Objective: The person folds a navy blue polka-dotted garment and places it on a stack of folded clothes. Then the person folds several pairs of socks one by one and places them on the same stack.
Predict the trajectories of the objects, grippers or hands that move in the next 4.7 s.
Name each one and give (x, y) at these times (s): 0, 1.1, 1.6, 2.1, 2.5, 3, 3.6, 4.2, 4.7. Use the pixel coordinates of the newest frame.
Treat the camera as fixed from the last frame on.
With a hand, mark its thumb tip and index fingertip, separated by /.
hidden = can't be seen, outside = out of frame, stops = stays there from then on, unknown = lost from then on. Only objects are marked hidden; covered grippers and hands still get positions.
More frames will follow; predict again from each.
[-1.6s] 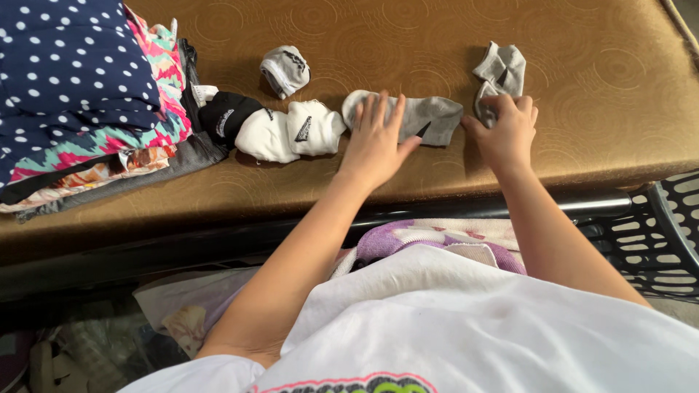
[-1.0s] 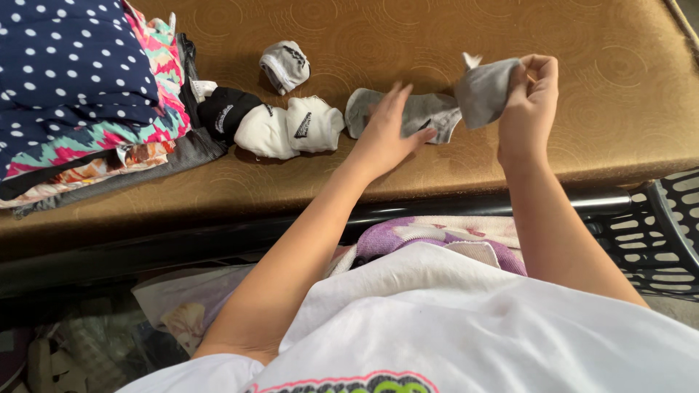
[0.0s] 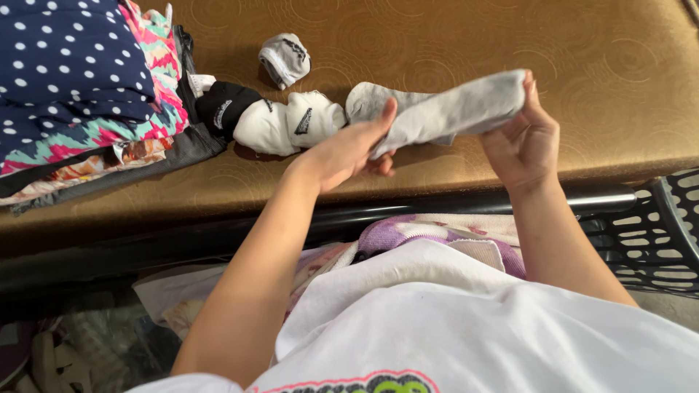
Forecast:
gray ankle sock: (453, 111) (407, 130) (414, 153) (419, 143) (420, 131) (412, 147) (413, 107) (412, 113) (431, 112)
left hand: (388, 112)/(395, 149) (343, 115)/(354, 133) (372, 147)/(368, 134) (371, 123)/(365, 123) (367, 108)/(371, 112) (391, 80)/(411, 103) (385, 97)/(377, 90) (377, 90)/(374, 92) (390, 111)/(378, 107)
right hand: (531, 87)/(522, 72) (465, 115)/(467, 108) (455, 138)/(457, 128) (472, 126)/(474, 118) (476, 119)/(474, 117) (395, 122)/(400, 89) (471, 93)/(473, 73) (449, 113)/(467, 111) (466, 105)/(466, 93)

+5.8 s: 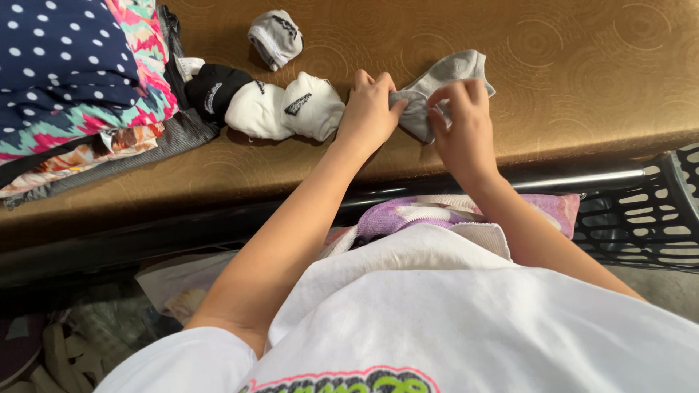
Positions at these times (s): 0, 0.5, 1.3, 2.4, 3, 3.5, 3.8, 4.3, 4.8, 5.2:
gray ankle sock: (430, 96) (439, 86) (426, 99) (397, 96) (397, 103) (391, 99) (385, 87) (397, 102) (400, 124) (400, 124)
left hand: (403, 105)/(389, 94) (418, 88)/(408, 86) (414, 98)/(397, 86) (398, 81)/(391, 85) (375, 93)/(369, 85) (363, 84)/(355, 72) (367, 89)/(355, 67) (381, 90)/(389, 83) (385, 94)/(397, 108) (372, 81)/(389, 92)
right hand: (431, 112)/(435, 97) (438, 117)/(436, 109) (424, 105)/(443, 78) (401, 86)/(408, 78) (430, 95)/(421, 86) (411, 104)/(406, 85) (409, 107)/(398, 110) (422, 87)/(398, 86) (415, 97)/(403, 106) (412, 92)/(397, 97)

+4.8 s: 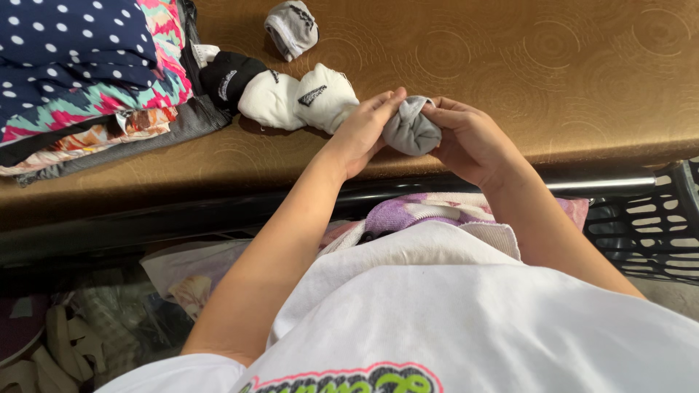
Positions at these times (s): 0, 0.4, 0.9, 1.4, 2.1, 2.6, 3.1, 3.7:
gray ankle sock: (412, 126) (411, 125) (397, 112) (420, 93) (422, 99) (408, 105) (405, 128) (381, 109)
rolled light gray socks with black logo: (292, 29) (292, 29) (292, 29) (306, 22) (415, 61) (395, 61) (381, 93) (375, 98)
rolled white socks with black logo: (325, 98) (325, 98) (325, 98) (325, 98) (325, 98) (357, 98) (363, 116) (370, 71)
left hand: (397, 94)/(409, 109) (385, 81)/(401, 93) (380, 75)/(375, 59) (319, 41)/(289, 27) (390, 113)/(374, 61) (366, 90)/(346, 80) (358, 96)/(369, 82) (309, 115)/(269, 76)
right hand: (428, 99)/(416, 107) (426, 93)/(409, 98) (406, 94)/(400, 105) (438, 80)/(430, 63) (422, 70)/(432, 63) (415, 74)/(393, 77) (393, 102)/(390, 76) (374, 143)/(393, 82)

